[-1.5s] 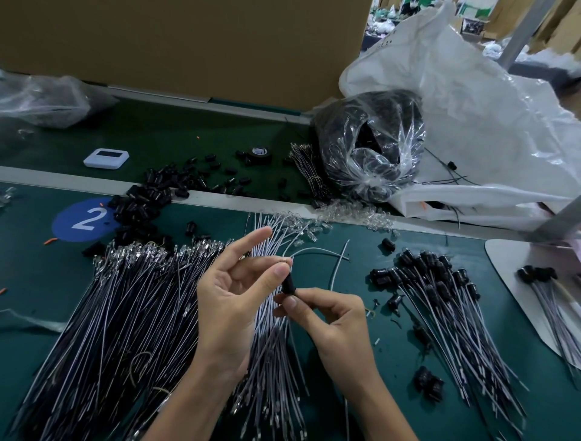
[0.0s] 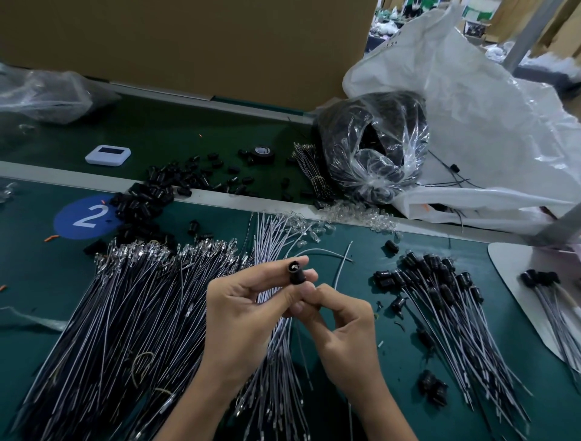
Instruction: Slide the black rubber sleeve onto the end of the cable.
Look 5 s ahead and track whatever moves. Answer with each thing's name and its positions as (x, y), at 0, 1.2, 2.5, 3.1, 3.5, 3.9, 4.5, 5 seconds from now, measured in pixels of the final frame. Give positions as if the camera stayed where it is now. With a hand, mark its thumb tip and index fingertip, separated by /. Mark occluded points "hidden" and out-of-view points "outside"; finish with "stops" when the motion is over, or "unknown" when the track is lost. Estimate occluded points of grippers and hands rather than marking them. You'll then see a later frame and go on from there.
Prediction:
black rubber sleeve with attached wires: (296, 274) (296, 269) (313, 285) (314, 296) (317, 294) (319, 289) (318, 292) (321, 300)
small clear bulb: hidden (342, 219) (326, 281) (326, 292) (329, 291) (331, 286) (329, 288) hidden
left hand: (311, 289)/(307, 250) (299, 281)/(302, 270) (312, 297)/(318, 272) (313, 304)/(317, 287) (315, 302)/(320, 283) (320, 300)/(324, 280) (317, 302)/(319, 282) (320, 306)/(330, 292)
right hand: (292, 297)/(285, 300) (347, 221)/(339, 216) (324, 280)/(319, 273) (323, 289)/(323, 288) (328, 287)/(328, 286) (330, 281)/(330, 281) (326, 286)/(325, 284) (327, 301)/(328, 296)

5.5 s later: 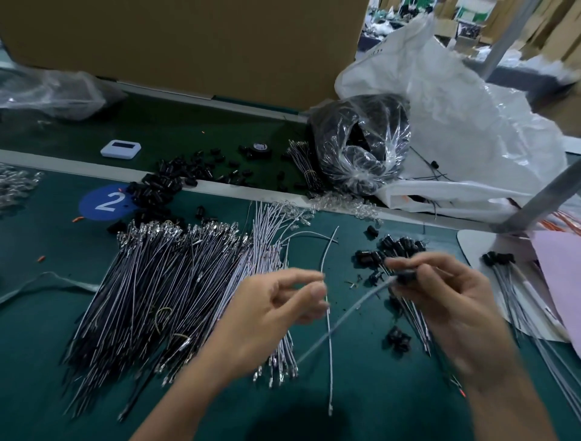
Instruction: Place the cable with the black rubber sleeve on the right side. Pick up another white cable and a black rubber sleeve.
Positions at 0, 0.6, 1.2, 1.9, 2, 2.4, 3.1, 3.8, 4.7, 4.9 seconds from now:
white wire with metal terminal: hidden hidden (296, 295) (298, 305) (304, 304) (319, 309) (296, 309) (297, 306) (291, 328) (296, 327)
black wire with metal terminal: hidden hidden hidden hidden hidden hidden hidden (192, 287) (267, 323) (292, 329)
left hand: (325, 294)/(325, 278) (230, 303)/(217, 286) (205, 294)/(190, 280) (209, 298)/(199, 287) (207, 299)/(198, 289) (185, 300)/(185, 281) (194, 280)/(180, 272) (195, 278)/(195, 280) (289, 373)/(291, 369) (290, 381)/(296, 380)
right hand: (417, 278)/(405, 269) (406, 255)/(407, 251) (299, 294)/(293, 308) (292, 304)/(299, 321) (301, 303)/(300, 318) (317, 301)/(308, 304) (285, 332)/(288, 334) (285, 336)/(288, 338) (281, 355)/(289, 359) (288, 360)/(296, 364)

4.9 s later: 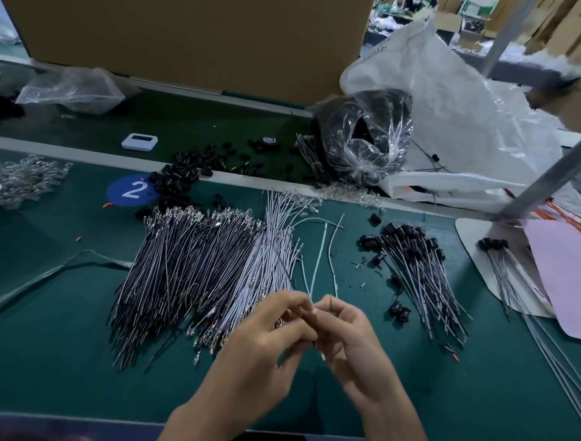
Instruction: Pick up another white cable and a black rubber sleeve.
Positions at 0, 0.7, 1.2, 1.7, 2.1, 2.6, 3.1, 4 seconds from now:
white wire with metal terminal: (311, 291) (312, 300) (301, 308) (299, 307) (300, 307) (320, 290) (428, 317) (410, 294)
black wire with metal terminal: (308, 294) (302, 308) (298, 309) (296, 310) (297, 308) (317, 290) (425, 319) (407, 299)
left hand: (306, 337)/(312, 335) (286, 268)/(290, 253) (276, 262)/(279, 253) (273, 264)/(275, 252) (277, 266)/(277, 254) (302, 267)/(298, 255) (342, 267)/(345, 260) (352, 278)/(360, 267)
right hand: (305, 317)/(312, 320) (310, 327)/(314, 329) (306, 336)/(311, 336) (305, 334)/(309, 336) (308, 334)/(311, 333) (312, 293)/(311, 294) (419, 310)/(421, 308) (401, 298)/(404, 299)

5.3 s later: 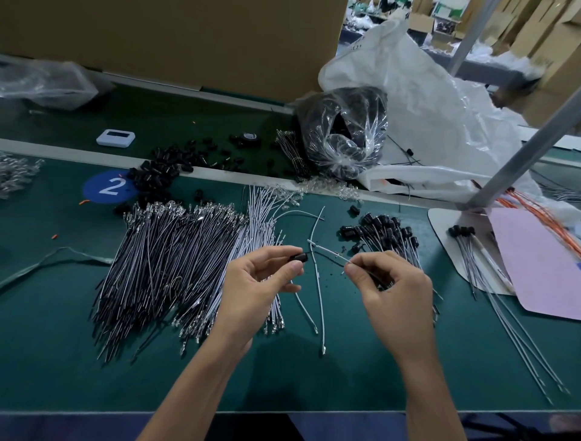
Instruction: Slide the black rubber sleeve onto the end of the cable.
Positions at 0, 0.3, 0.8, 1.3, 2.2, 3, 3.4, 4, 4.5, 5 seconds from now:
black rubber sleeve: (299, 258) (298, 259) (308, 266) (309, 264) (285, 255) (306, 267) (305, 271) (320, 271) (324, 243) (301, 244)
white wire with metal terminal: (356, 266) (357, 270) (345, 273) (328, 271) (323, 278) (321, 275) (316, 276) (282, 256) (322, 285) (315, 268)
black wire with metal terminal: (360, 273) (357, 276) (343, 278) (326, 272) (314, 273) (319, 274) (315, 277) (278, 257) (333, 294) (312, 270)
left hand: (299, 266)/(301, 251) (298, 263)/(302, 251) (310, 272)/(304, 251) (298, 264)/(302, 252) (275, 259)/(278, 245) (297, 263)/(297, 253) (296, 263)/(301, 257) (238, 241)/(240, 236) (319, 254)/(316, 241) (308, 255)/(309, 241)
right hand: (347, 267)/(346, 270) (345, 273)/(346, 274) (332, 273)/(335, 279) (321, 270)/(321, 271) (327, 282)/(324, 283) (310, 277)/(314, 270) (298, 280)/(305, 266) (313, 277)/(319, 274) (315, 254)/(333, 230) (304, 270)/(300, 273)

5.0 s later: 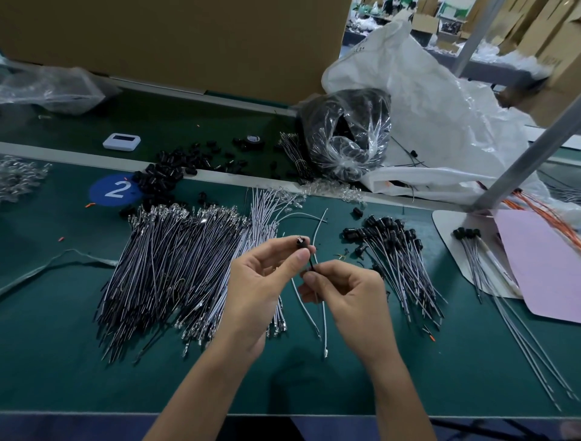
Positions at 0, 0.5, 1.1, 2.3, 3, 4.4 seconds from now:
black rubber sleeve: (302, 246) (305, 266) (304, 264) (300, 267) (300, 260) (257, 256)
white wire with metal terminal: (316, 271) (313, 296) (315, 299) (302, 301) (304, 294) (240, 304)
black wire with metal terminal: (313, 273) (319, 308) (319, 307) (317, 307) (309, 298) (243, 304)
left hand: (309, 258)/(310, 244) (310, 253)/(309, 239) (301, 255)/(303, 243) (296, 260)/(297, 248) (315, 276)/(313, 254) (264, 268)/(263, 259)
right hand: (305, 273)/(301, 276) (300, 276)/(299, 276) (300, 278)/(300, 280) (297, 282)/(297, 282) (301, 272)/(298, 266) (293, 203)/(287, 203)

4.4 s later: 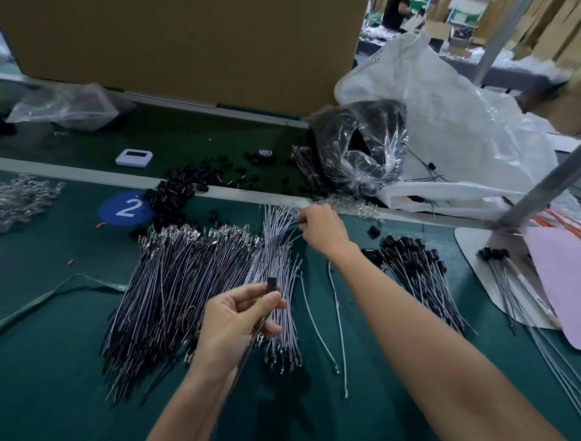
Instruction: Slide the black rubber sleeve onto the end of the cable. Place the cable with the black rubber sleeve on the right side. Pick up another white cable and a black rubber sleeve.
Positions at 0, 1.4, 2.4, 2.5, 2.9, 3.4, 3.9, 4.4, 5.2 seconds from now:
black rubber sleeve: (271, 286) (298, 288) (322, 282) (339, 287) (499, 246) hidden hidden hidden hidden
white wire with metal terminal: (253, 339) hidden hidden hidden (509, 300) hidden hidden hidden hidden
black wire with metal terminal: (256, 339) hidden hidden hidden (504, 308) hidden hidden hidden hidden
black wire with metal terminal: hidden hidden hidden hidden hidden hidden (212, 285) (226, 268) (307, 336)
small clear bulb: (300, 221) (309, 280) (332, 274) hidden hidden hidden hidden hidden hidden
left hand: (278, 299)/(277, 288) (300, 303)/(303, 282) (323, 301)/(329, 279) (341, 306)/(334, 268) (260, 313)/(270, 305) (223, 299)/(215, 285) (212, 280)/(214, 279) (229, 277)/(233, 271) (304, 313)/(307, 306)
right hand: (307, 222)/(300, 221) (313, 277)/(305, 274) (323, 285)/(318, 275) (337, 284)/(335, 279) (509, 232)/(486, 236) (385, 291)/(377, 285) (379, 333)/(370, 331) (308, 318)/(315, 324) (313, 326)/(310, 330)

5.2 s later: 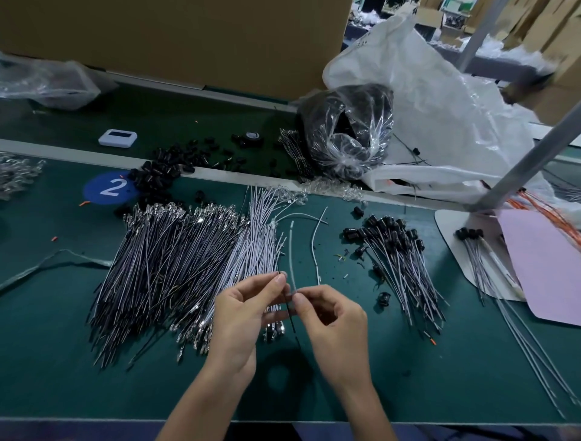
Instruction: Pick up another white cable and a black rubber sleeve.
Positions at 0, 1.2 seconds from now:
black wire with metal terminal: (287, 303) (293, 289)
left hand: (285, 281)/(288, 276) (283, 268)/(289, 260)

